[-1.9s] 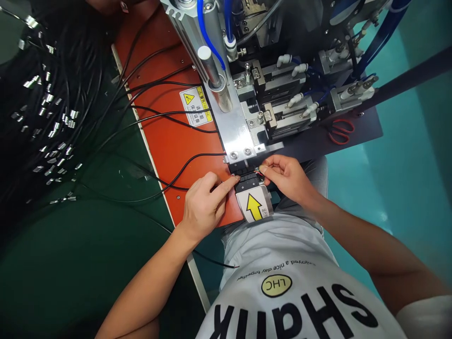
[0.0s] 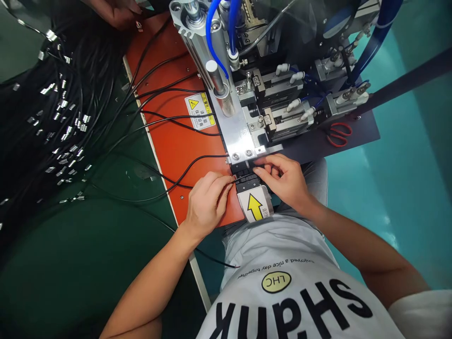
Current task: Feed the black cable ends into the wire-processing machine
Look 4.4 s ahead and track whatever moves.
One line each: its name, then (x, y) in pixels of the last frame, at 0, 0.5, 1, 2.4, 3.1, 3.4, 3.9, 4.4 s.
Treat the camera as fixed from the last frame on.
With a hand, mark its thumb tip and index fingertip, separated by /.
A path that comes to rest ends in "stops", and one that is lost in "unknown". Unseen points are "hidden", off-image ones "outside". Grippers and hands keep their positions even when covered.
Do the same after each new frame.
black cable: (172, 182) (172, 182) (171, 185) (173, 174) (166, 153) stops
black cable: (138, 206) (138, 206) (138, 206) (138, 206) (138, 206) (141, 206) (141, 195) (137, 202)
left hand: (229, 187)/(234, 180) (226, 190)/(237, 182) (228, 188)/(236, 182) (223, 205)/(229, 182) (218, 175)/(219, 154) (217, 283)/(228, 269) (226, 227)/(229, 218) (256, 228)/(264, 222)
right hand: (258, 169)/(256, 166) (261, 167)/(263, 171) (268, 172)/(261, 168) (258, 168)/(262, 174) (286, 172)/(280, 174) unknown

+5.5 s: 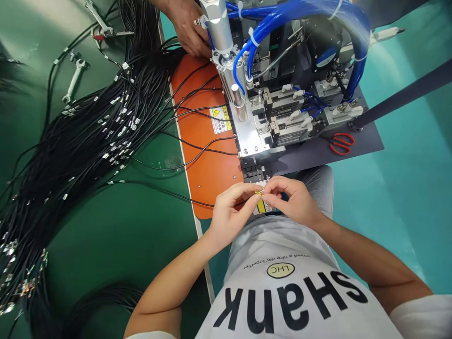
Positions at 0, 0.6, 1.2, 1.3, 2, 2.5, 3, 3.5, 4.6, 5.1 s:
black cable: (162, 190) (163, 193) (160, 203) (160, 205) (160, 208) (160, 208) (159, 203) stops
left hand: (260, 199)/(263, 190) (260, 194)/(263, 191) (259, 195)/(257, 194) (260, 196)/(256, 195) (260, 198)/(254, 196) (257, 193)/(257, 196) (263, 199)/(260, 200) (261, 200)/(260, 200) (266, 204)/(263, 205) (263, 201)/(260, 203)

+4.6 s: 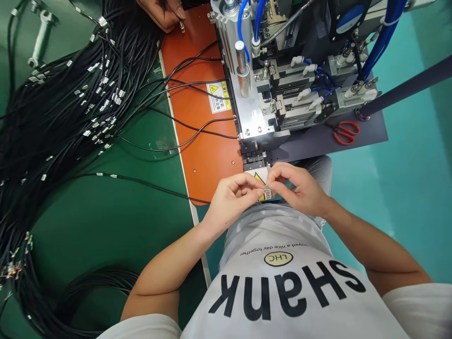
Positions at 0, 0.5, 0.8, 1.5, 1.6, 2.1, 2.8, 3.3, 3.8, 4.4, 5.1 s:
black cable: (152, 186) (152, 186) (152, 186) (151, 190) (150, 189) (148, 188) (147, 188) (146, 182) (153, 182) (155, 152) (163, 145)
left hand: (268, 191)/(265, 191) (265, 188)/(261, 189) (266, 188)/(262, 191) (265, 188)/(262, 189) (262, 187)/(260, 189) (265, 189)/(261, 189) (260, 183)/(258, 187) (261, 192)/(264, 187) (266, 208)/(270, 208) (248, 161)/(253, 157) (241, 161)/(255, 153)
right hand: (271, 184)/(272, 190) (272, 184)/(272, 190) (272, 184)/(270, 187) (275, 186)/(273, 188) (273, 184)/(274, 188) (274, 188)/(268, 190) (269, 184)/(262, 183) (267, 182)/(268, 188) (270, 196)/(275, 211) (269, 148)/(270, 154) (266, 147)/(268, 152)

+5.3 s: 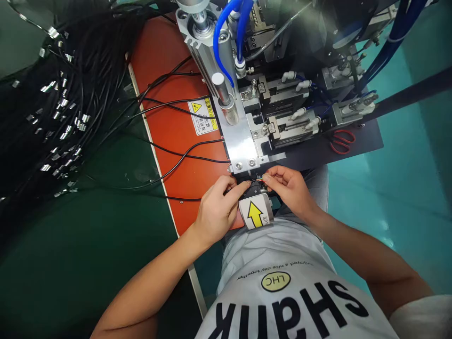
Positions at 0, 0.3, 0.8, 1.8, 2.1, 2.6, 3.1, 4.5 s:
left hand: (236, 194)/(251, 184) (236, 194)/(250, 184) (239, 193)/(250, 183) (238, 193)/(250, 184) (238, 193)/(251, 184) (240, 194)/(245, 189) (237, 194)/(246, 185) (237, 193)/(242, 188)
right hand: (263, 177)/(264, 180) (262, 177)/(265, 180) (265, 177)/(266, 177) (261, 176)/(264, 178) (266, 181)/(267, 182) (268, 178)/(265, 176) (264, 177)/(264, 177) (273, 184)/(265, 177)

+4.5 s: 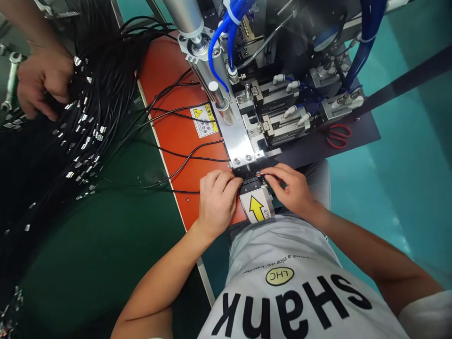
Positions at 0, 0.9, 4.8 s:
bundle of black cables: (60, 169) (60, 169) (154, 204)
left hand: (237, 187)/(242, 182) (227, 202)/(229, 183) (2, 243)/outside
right hand: (270, 177)/(262, 172) (260, 171)/(262, 178) unknown

